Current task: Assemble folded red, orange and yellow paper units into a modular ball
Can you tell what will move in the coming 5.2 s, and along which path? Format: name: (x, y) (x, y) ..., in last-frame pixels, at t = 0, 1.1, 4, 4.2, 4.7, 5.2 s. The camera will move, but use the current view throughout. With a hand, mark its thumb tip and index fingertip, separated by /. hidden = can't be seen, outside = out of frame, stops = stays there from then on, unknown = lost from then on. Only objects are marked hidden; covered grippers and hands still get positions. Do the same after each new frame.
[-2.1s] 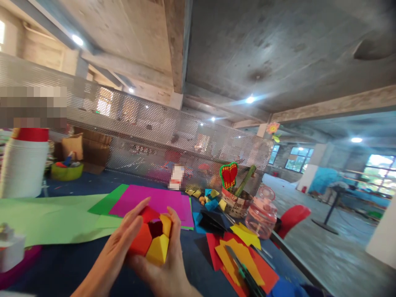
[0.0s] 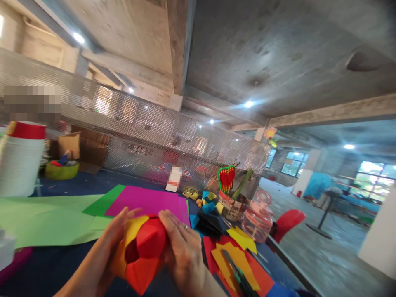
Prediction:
red, orange and yellow modular paper ball: (144, 249) (153, 232) (150, 255) (148, 257) (149, 255) (147, 260)
left hand: (129, 211)/(142, 212) (142, 214)/(155, 218) (140, 233)/(147, 221) (142, 234)/(147, 223) (143, 232)/(149, 220) (145, 234)/(149, 227)
right hand: (163, 237)/(159, 209) (168, 213)/(159, 218) unknown

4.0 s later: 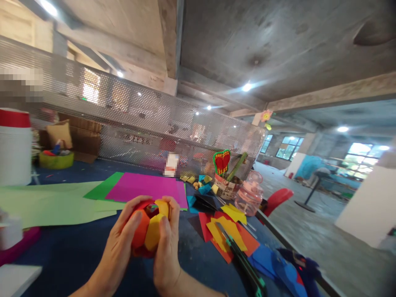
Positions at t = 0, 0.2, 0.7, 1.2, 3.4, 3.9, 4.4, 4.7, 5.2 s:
red, orange and yellow modular paper ball: (150, 227) (148, 229) (149, 227) (147, 230) (150, 210) (149, 212) (156, 204) (150, 211) (149, 217)
left hand: (139, 210)/(146, 200) (142, 211)/(146, 202) (142, 209)/(147, 200) (144, 210)/(148, 205) (141, 198)/(141, 187) (141, 201)/(140, 187) (147, 212)/(143, 181) (139, 201)/(144, 185) (142, 208)/(145, 195)

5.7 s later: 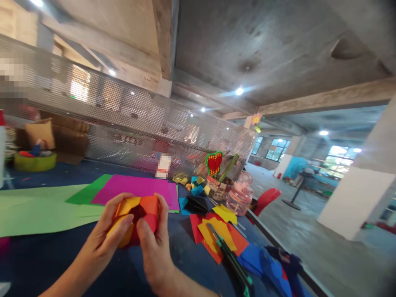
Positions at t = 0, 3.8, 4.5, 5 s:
red, orange and yellow modular paper ball: (136, 219) (156, 206) (147, 213) (151, 216)
left hand: (131, 211)/(132, 198) (148, 221)/(146, 234) (149, 224)/(142, 242) (149, 227)/(149, 232)
right hand: (141, 221)/(154, 197) (171, 204)/(172, 194) (165, 193)/(144, 207) (160, 198)/(158, 201)

